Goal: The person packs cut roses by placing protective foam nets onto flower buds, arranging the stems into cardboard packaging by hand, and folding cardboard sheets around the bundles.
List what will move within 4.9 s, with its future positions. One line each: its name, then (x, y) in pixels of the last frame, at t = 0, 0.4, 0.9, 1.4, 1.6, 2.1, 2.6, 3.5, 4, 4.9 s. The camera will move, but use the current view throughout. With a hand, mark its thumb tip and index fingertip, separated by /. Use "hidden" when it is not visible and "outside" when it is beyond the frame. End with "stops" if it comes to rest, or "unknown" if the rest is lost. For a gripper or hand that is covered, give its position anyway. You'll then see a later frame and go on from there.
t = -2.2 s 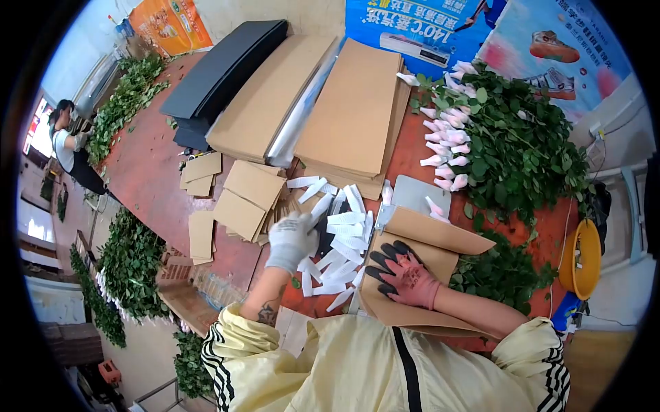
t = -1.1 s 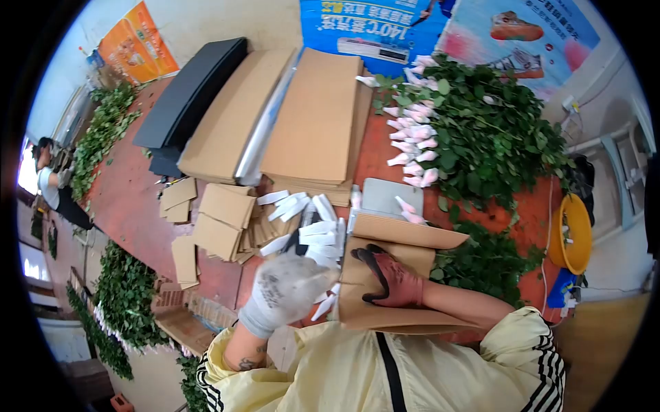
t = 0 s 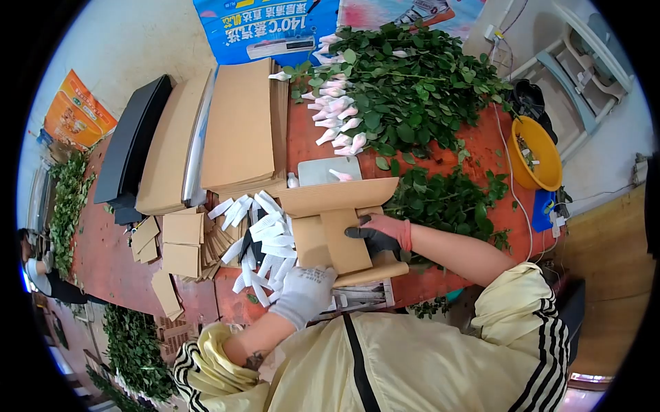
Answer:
small rectangular cardboard piece: (345, 241) (325, 241) (319, 238) (317, 237) (316, 236) (309, 236) (320, 243) stops
left hand: (329, 293)/(326, 277) (329, 286)/(330, 272) (333, 287)/(331, 281) (332, 287)/(330, 280) (336, 285)/(335, 276) (337, 287)/(334, 275) (338, 287)/(333, 277) (342, 292)/(331, 274) (343, 294)/(332, 277) (339, 289)/(334, 272)
right hand: (349, 230)/(342, 238) (338, 240)/(350, 235) (345, 242)/(350, 233) (347, 261)/(335, 248) (347, 263)/(335, 250) (343, 261)/(325, 244) (341, 262)/(323, 243) (366, 99)/(365, 88) (365, 100)/(363, 92) (367, 94)/(364, 84)

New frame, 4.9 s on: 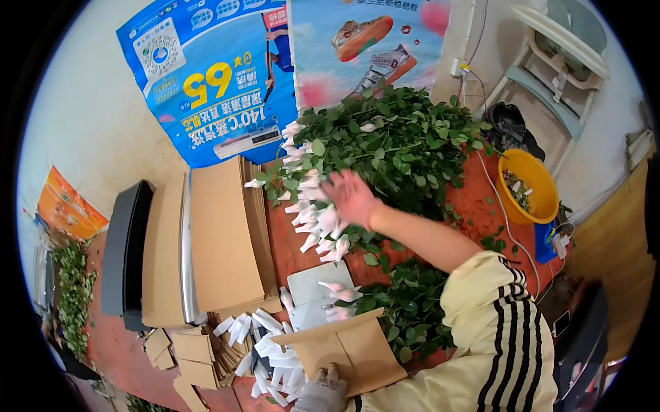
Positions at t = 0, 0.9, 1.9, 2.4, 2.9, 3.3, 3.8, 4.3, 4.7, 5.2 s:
bunch of leafy roses with netted buds: (376, 214) (370, 204) (405, 160) (409, 182) (533, 164) (598, 206) (612, 191) (486, 90) (378, 127) (378, 127)
left hand: (345, 396)/(339, 381) (347, 394)/(341, 379) (396, 191)/(379, 179) (401, 197)/(402, 186) (365, 226)/(363, 204) (366, 222)/(360, 201) (274, 305)/(276, 275) (238, 380)/(232, 360) (247, 400)/(245, 387) (249, 385)/(243, 370)
right hand: (338, 203)/(333, 190) (357, 229)/(348, 219) (411, 163)/(407, 143) (412, 199)/(416, 168) (550, 173)/(560, 159) (645, 214)/(645, 202) unknown

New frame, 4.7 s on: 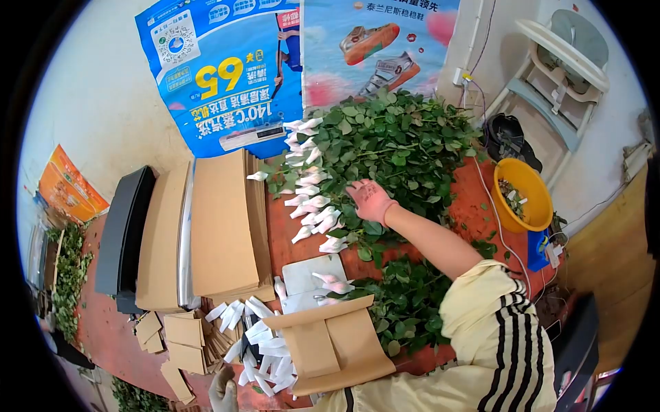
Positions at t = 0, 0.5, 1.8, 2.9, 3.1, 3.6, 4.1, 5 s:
bunch of leafy pink roses: (376, 211) (376, 206) (439, 164) (477, 184) (534, 183) (586, 193) (571, 162) (487, 160)
left hand: (234, 382)/(233, 369) (237, 368)/(232, 354) (405, 203)/(392, 178) (351, 246)/(339, 218) (352, 241)/(339, 215) (344, 236)/(343, 222) (361, 252)/(354, 235) (301, 226)/(299, 209)
right hand: (355, 208)/(346, 191) (361, 213)/(354, 203) (428, 174)/(435, 151) (488, 195)/(474, 182) (571, 185)/(568, 173) (632, 204)/(629, 192) (631, 187)/(628, 174) (467, 167)/(474, 123)

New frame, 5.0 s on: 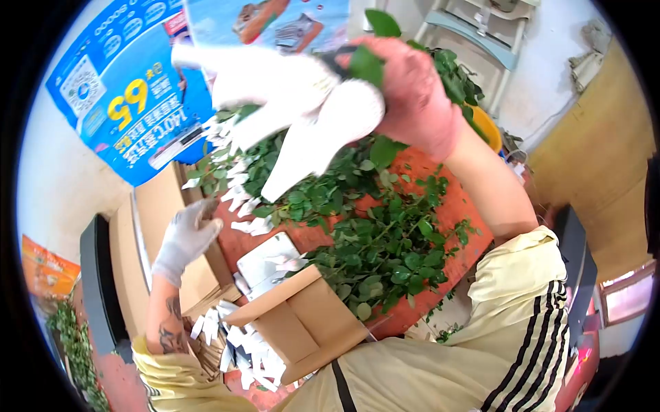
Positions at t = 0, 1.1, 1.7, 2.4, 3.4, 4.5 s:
bunch of leafy pink roses: (382, 93) (385, 297) (356, 323) (383, 307) (324, 303) (330, 301)
single rose with netted bud: hidden hidden (332, 286) (358, 191) (283, 189) (283, 189)
left hand: (218, 222)/(215, 205) (293, 353)/(276, 331) (278, 345)/(273, 329) (302, 353)/(288, 334) (275, 337)/(262, 322) (290, 348)/(280, 334)
right hand: (351, 107)/(335, 56) (323, 332)/(303, 313) (351, 314)/(331, 296) (428, 214)/(419, 203) (312, 323)/(298, 306) (321, 334)/(305, 324)

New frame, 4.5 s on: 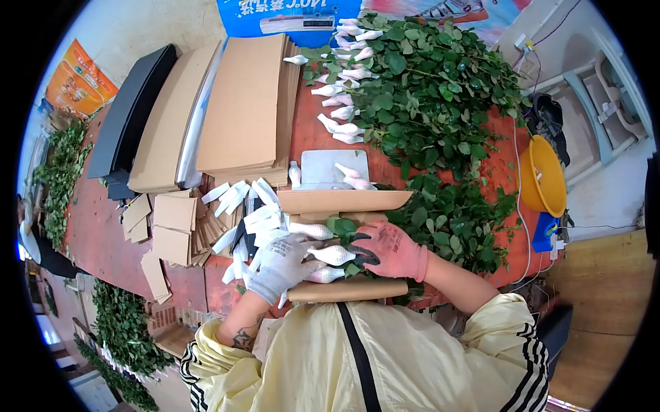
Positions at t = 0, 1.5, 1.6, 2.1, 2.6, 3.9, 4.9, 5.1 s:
white foam bud net: (326, 275) (321, 274) (320, 273) (260, 249) hidden hidden hidden hidden
left hand: (320, 263)/(317, 243) (303, 275)/(302, 269) (301, 277)/(300, 271) (253, 262)/(249, 255) (302, 251)/(296, 250) (330, 304)/(327, 285) (307, 270)/(308, 255) (302, 263)/(302, 251)
right hand: (363, 265)/(354, 246) (350, 269)/(350, 267) (350, 268)/(351, 268) (347, 266)/(348, 266) (349, 272)/(348, 269) (348, 267)/(342, 247) (344, 264)/(335, 251) (343, 260)/(338, 252)

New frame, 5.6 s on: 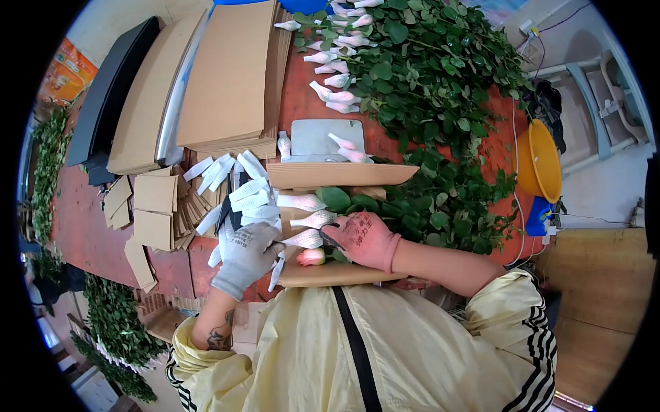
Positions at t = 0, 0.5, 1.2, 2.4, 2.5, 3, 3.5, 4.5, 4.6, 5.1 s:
white foam bud net: (303, 239) (269, 239) (269, 239) hidden hidden hidden hidden hidden hidden hidden
white foam bud net: (313, 220) (313, 220) (313, 220) (301, 221) (251, 214) (227, 217) (227, 217) (227, 217) (227, 217) hidden
white foam bud net: (301, 202) (301, 202) (301, 202) (301, 202) (301, 202) (301, 202) (301, 202) (309, 207) (306, 208) (251, 198)
left hand: (279, 246)/(277, 241) (313, 281)/(310, 249) (332, 287)/(320, 257) (268, 232)/(268, 224) (233, 226)/(232, 213) (339, 290)/(325, 250) (336, 270)/(319, 231) (296, 227)/(295, 210) (291, 220)/(294, 206) (238, 214)/(234, 201)
right hand: (341, 239)/(332, 230) (335, 240)/(333, 234) (336, 235)/(324, 212) (341, 231)/(331, 211) (341, 230)/(334, 214) (340, 232)/(335, 218) (338, 224)/(335, 210) (339, 216)/(335, 203) (336, 219)/(330, 201) (339, 209)/(335, 199)

